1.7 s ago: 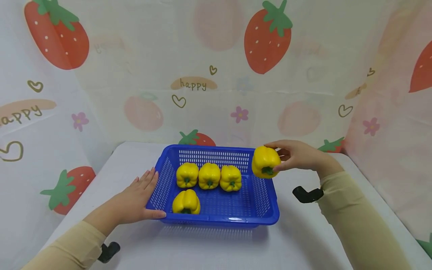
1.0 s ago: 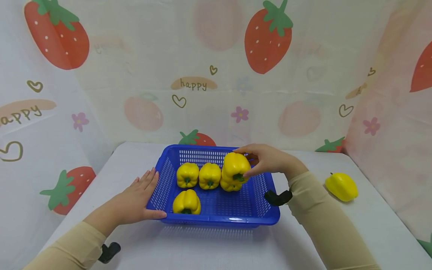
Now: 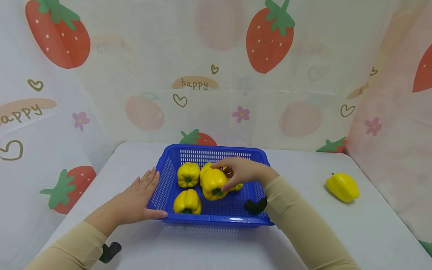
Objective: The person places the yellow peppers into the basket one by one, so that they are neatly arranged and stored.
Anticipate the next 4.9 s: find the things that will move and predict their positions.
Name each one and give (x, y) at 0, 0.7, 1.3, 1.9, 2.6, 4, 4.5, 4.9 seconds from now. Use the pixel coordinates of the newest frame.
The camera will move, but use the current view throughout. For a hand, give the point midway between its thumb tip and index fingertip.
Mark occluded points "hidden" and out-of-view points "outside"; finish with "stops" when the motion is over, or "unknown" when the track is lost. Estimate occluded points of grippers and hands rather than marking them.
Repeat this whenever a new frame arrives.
yellow bell pepper: (215, 184) (212, 191) (212, 198) (212, 202) stops
right hand: (213, 176) (210, 182) (209, 188) (209, 193) (209, 194) (217, 176) (233, 165) (247, 161)

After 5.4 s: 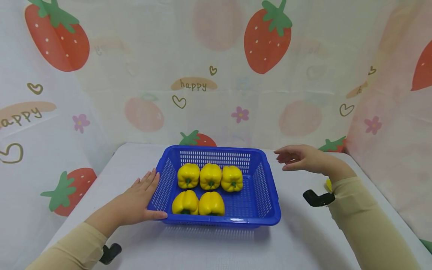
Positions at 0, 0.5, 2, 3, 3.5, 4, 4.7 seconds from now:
yellow bell pepper: (329, 184) (329, 184) (329, 184) (338, 186) (331, 185) stops
right hand: (271, 159) (300, 162) (334, 176) (330, 181) (325, 182) (330, 181) (321, 177)

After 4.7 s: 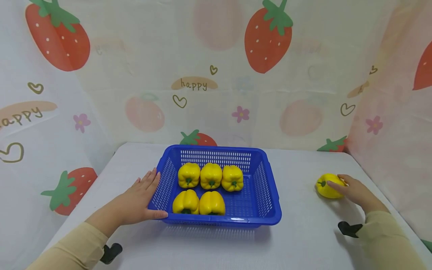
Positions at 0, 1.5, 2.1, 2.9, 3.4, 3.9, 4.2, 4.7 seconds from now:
yellow bell pepper: (331, 186) (324, 173) (311, 162) (281, 155) (260, 164) (245, 174) (241, 182) (238, 189)
right hand: (322, 176) (315, 166) (304, 156) (274, 151) (255, 159) (240, 168) (236, 174) (233, 181)

